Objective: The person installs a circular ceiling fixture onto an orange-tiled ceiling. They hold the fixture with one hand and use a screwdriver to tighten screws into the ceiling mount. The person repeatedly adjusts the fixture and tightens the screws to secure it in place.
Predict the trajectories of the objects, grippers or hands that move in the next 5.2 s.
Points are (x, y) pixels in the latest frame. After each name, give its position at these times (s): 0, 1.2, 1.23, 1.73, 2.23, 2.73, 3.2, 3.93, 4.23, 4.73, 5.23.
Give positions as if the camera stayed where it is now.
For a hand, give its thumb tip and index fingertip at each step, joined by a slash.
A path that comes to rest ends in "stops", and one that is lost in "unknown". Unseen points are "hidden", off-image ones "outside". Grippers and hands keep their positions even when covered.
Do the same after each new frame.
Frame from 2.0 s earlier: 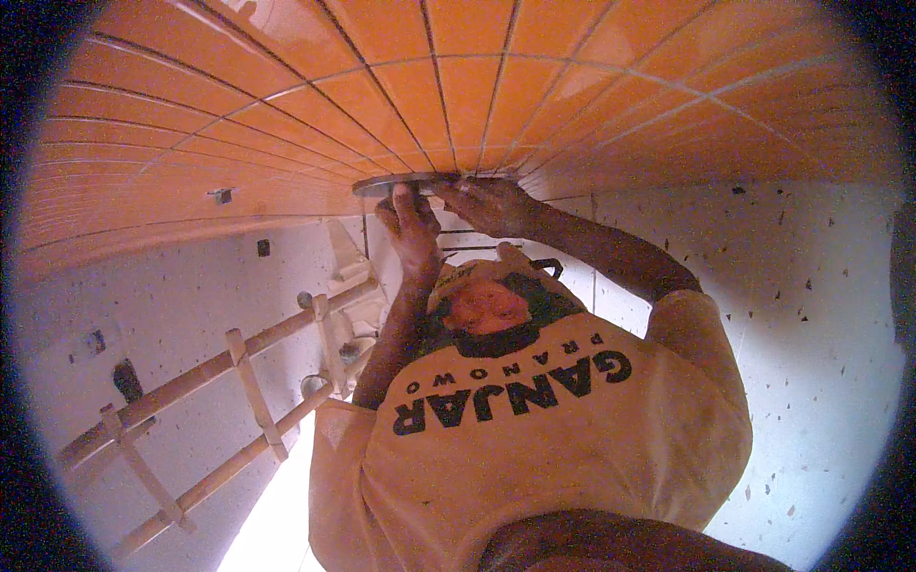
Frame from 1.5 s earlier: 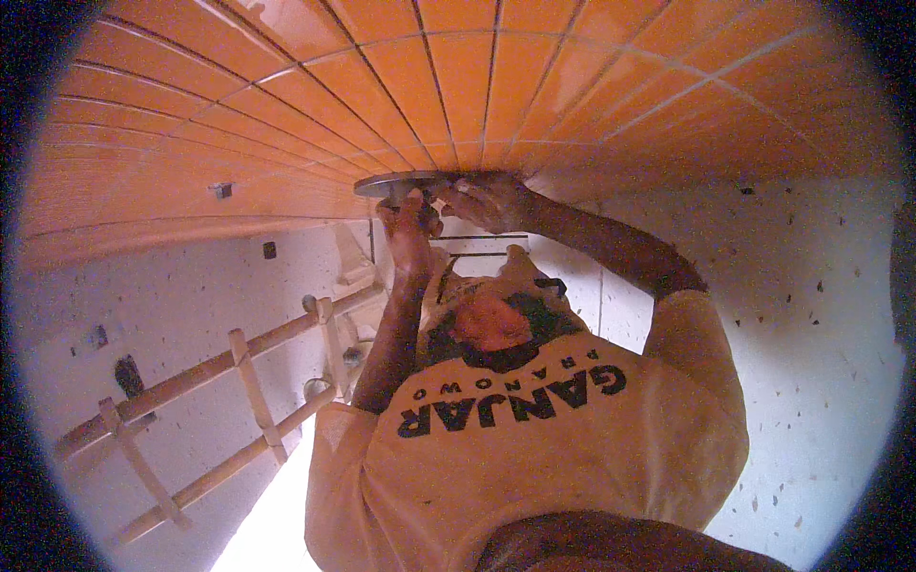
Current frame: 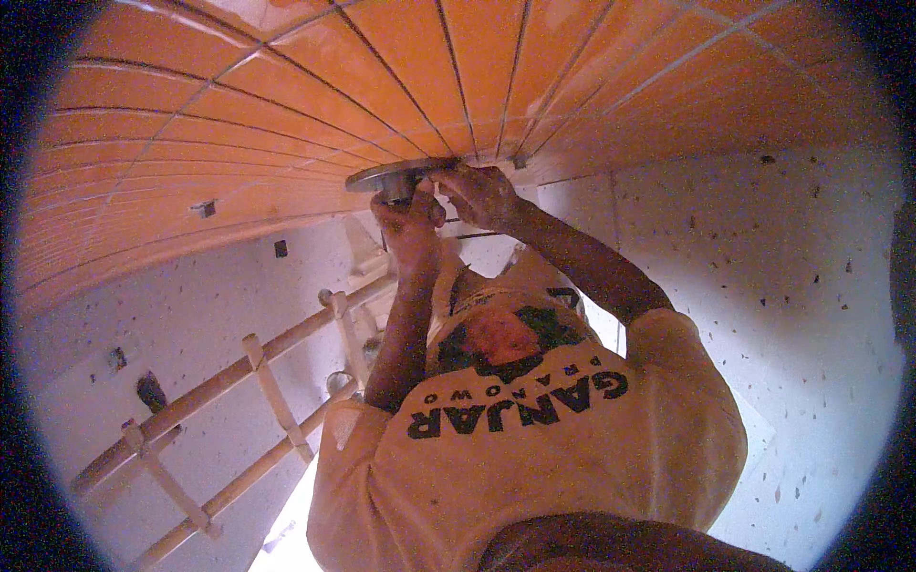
small thin metal hex key: (428, 176) (428, 176) (428, 176) (430, 178) (432, 179) (436, 177) (428, 179) (428, 178) (427, 177) (429, 178) (449, 175)
left hand: (427, 182)/(404, 184) (427, 182)/(402, 181) (426, 183)/(402, 181) (421, 184)/(400, 183) (411, 183)/(410, 184) (395, 184)/(403, 177) (400, 185)/(401, 181) (399, 188)/(399, 186) (399, 186)/(400, 186) (409, 183)/(401, 179) (394, 179)/(404, 177)
right hand: (442, 194)/(428, 174) (433, 181)/(432, 181) (433, 181)/(432, 182) (423, 189)/(424, 183) (439, 177)/(442, 179) (449, 184)/(450, 179) (439, 192)/(431, 181) (439, 186)/(437, 178) (438, 183)/(437, 175) (436, 179)/(439, 171) (462, 182)/(464, 175)

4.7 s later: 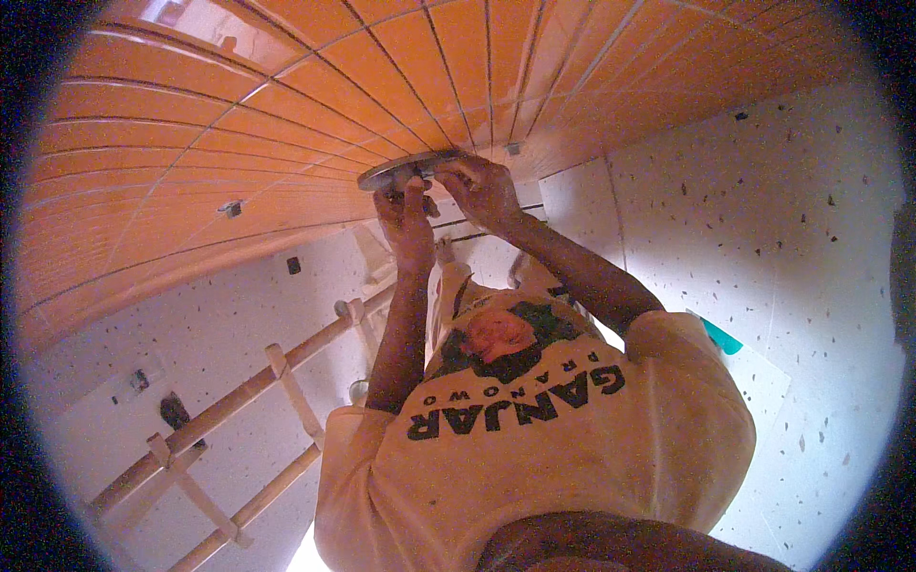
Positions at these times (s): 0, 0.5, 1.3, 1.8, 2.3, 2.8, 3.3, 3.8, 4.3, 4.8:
cylindrical metal valve handle: (406, 179) (406, 178) (405, 177) (407, 176) (409, 175) (407, 177) (406, 175) (408, 176) (414, 198) (409, 213)
small thin metal hex key: (431, 174) (449, 170) (475, 163) (472, 167) (476, 169) (475, 171) (474, 174) (478, 175) (477, 184) (448, 209)
left hand: (414, 180)/(406, 178) (399, 179)/(408, 177) (387, 182)/(408, 174) (388, 179)/(410, 169) (402, 177)/(416, 174) (411, 170)/(402, 171) (411, 168)/(401, 169) (410, 176)/(408, 174) (395, 198)/(413, 188) (382, 218)/(406, 192)
right hand: (438, 175)/(440, 168) (461, 176)/(463, 169) (490, 166)/(485, 166) (490, 170)/(486, 172) (494, 179)/(490, 175) (491, 177)/(488, 175) (492, 180)/(490, 175) (498, 184)/(493, 177) (495, 189)/(493, 186) (470, 214)/(465, 205)

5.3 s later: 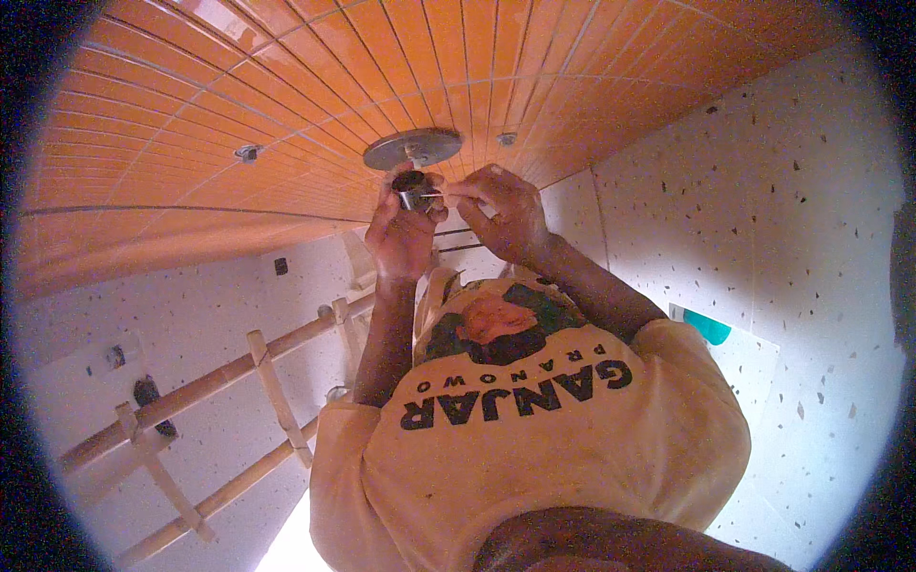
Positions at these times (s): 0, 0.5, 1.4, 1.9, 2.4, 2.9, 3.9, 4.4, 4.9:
cylindrical metal valve handle: (415, 192) (415, 201) (425, 210) (426, 211) (426, 210) (433, 208) (431, 190) (423, 178) (418, 170)
small thin metal hex key: (435, 194) (447, 204) (454, 208) (454, 209) (454, 208) (460, 209) (454, 193) (442, 178) (436, 168)
left hand: (387, 195)/(408, 164) (412, 224)/(402, 179) (405, 247)/(415, 190) (437, 230)/(417, 194) (438, 230)/(414, 189) (444, 225)/(420, 188) (438, 204)/(420, 176) (425, 186)/(418, 170) (419, 173)/(415, 163)
right hand: (461, 200)/(456, 190) (465, 212)/(464, 204) (469, 210)/(465, 218) (468, 215)/(463, 218) (468, 215)/(467, 206) (473, 220)/(464, 210) (460, 199)/(458, 193) (453, 184)/(450, 179) (444, 171)/(443, 165)

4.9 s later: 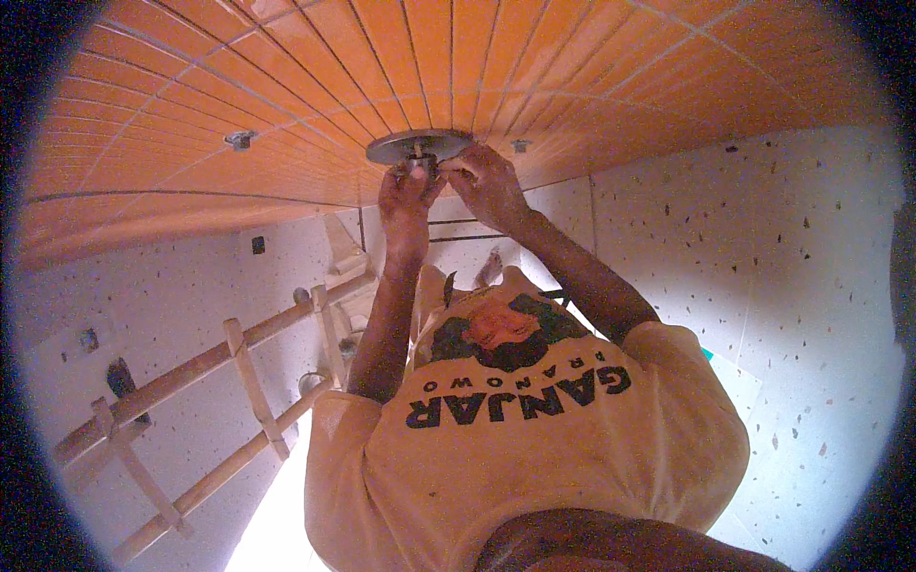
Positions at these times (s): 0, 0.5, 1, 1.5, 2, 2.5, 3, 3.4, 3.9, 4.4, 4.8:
left hand: (422, 172)/(418, 160) (429, 166)/(422, 157) (421, 162)/(422, 165) (427, 163)/(425, 164) (421, 163)/(423, 164) (419, 158)/(413, 158) (406, 157)/(418, 155) (412, 160)/(412, 156) (421, 161)/(409, 162) (428, 152)/(424, 156) (430, 155)/(422, 160)

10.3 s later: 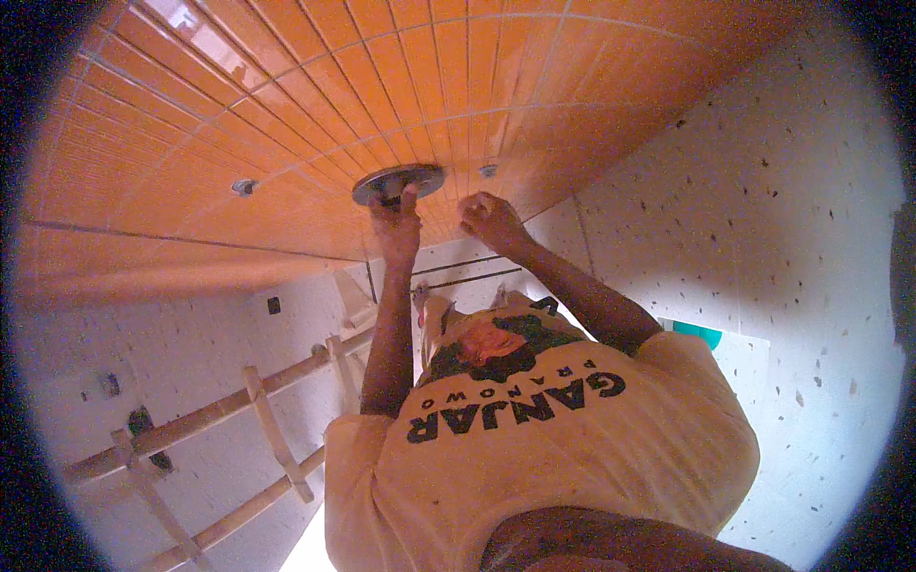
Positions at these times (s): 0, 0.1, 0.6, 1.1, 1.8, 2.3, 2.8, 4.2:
right hand: (458, 222)/(462, 211) (477, 238)/(481, 227) (555, 307)/(557, 302) (495, 210)/(494, 198) (429, 169)/(436, 164) (430, 182)/(436, 171) (426, 182)/(431, 177) (443, 177)/(447, 173)

